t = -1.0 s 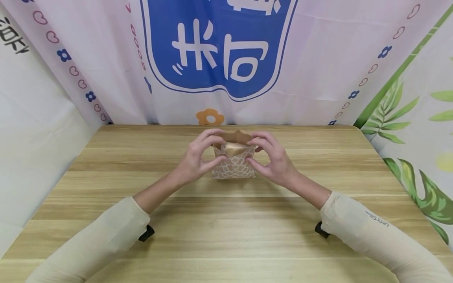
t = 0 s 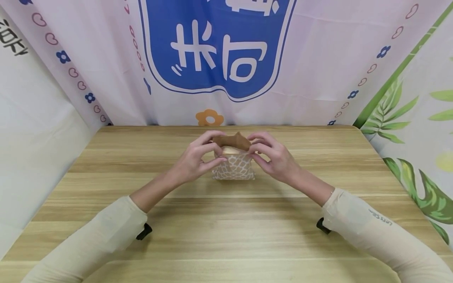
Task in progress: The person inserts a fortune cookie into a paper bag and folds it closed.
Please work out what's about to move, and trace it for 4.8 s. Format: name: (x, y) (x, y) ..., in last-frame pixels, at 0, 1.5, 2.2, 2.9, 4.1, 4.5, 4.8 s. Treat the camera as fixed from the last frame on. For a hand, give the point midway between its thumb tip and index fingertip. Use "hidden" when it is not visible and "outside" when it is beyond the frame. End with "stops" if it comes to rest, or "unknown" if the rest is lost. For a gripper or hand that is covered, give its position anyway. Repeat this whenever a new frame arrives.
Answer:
left hand: (217, 159) (226, 144) (223, 142) (221, 153) (222, 155) (223, 157) (224, 159)
right hand: (243, 154) (235, 144) (237, 143) (240, 146) (240, 148) (243, 154) (242, 155)

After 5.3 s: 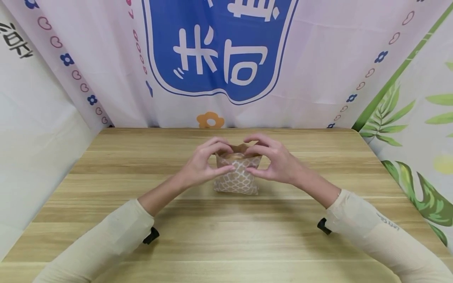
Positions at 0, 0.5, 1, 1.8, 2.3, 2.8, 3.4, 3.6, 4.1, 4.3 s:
left hand: (228, 161) (228, 161) (228, 162) (224, 166) (224, 168) (225, 169) (222, 159) (222, 153) stops
right hand: (240, 162) (239, 164) (239, 167) (240, 166) (243, 165) (244, 165) (239, 149) (239, 147) (238, 151) (238, 152)

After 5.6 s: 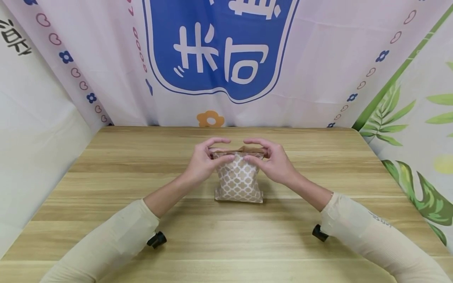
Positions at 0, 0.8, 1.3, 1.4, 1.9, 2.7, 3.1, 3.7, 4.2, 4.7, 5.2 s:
brown paper bag with white lattice pattern: (239, 177) (238, 178) (238, 182) (238, 182) (239, 183) (238, 173) (238, 170) (241, 166) (240, 174) stops
right hand: (238, 150) (237, 154) (239, 156) (240, 155) (241, 155) (243, 147) (245, 144) (248, 142) (244, 148) stops

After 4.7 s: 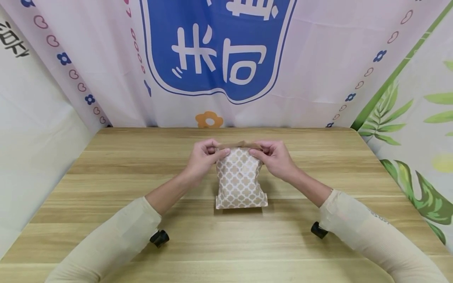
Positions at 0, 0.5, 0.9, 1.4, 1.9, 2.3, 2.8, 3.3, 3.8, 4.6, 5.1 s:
left hand: (221, 151) (221, 147) (220, 148) (218, 149) (217, 151) (214, 154) (217, 154) (220, 151) (230, 154) (225, 152) (222, 153)

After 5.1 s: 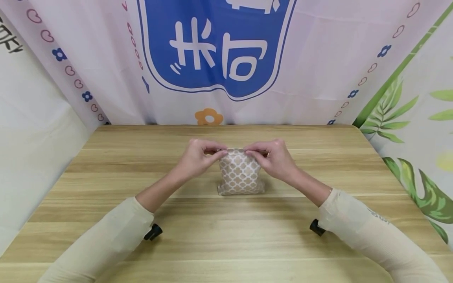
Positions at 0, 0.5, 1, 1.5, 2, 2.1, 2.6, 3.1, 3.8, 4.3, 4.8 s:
right hand: (239, 152) (228, 152) (226, 153) (228, 155) (235, 154) (237, 154) (243, 151) (244, 150) (245, 148) (229, 151) (220, 151)

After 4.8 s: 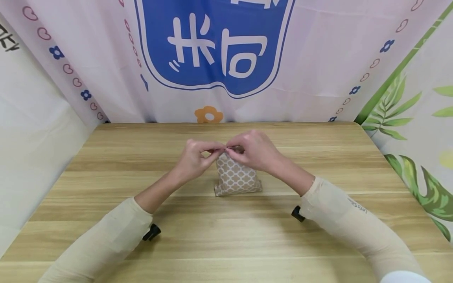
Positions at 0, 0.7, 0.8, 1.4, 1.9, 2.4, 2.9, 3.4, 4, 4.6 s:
brown paper bag with white lattice pattern: (237, 171) (239, 175) (238, 176) (238, 175) (238, 179) (235, 179) (236, 180) (235, 179) (238, 180) (240, 183)
left hand: (220, 149) (219, 151) (219, 151) (218, 152) (218, 154) (216, 153) (216, 155) (214, 155) (216, 157) (217, 160)
right hand: (220, 150) (226, 151) (226, 151) (232, 151) (235, 154) (238, 153) (241, 152) (243, 152) (247, 153) (246, 158)

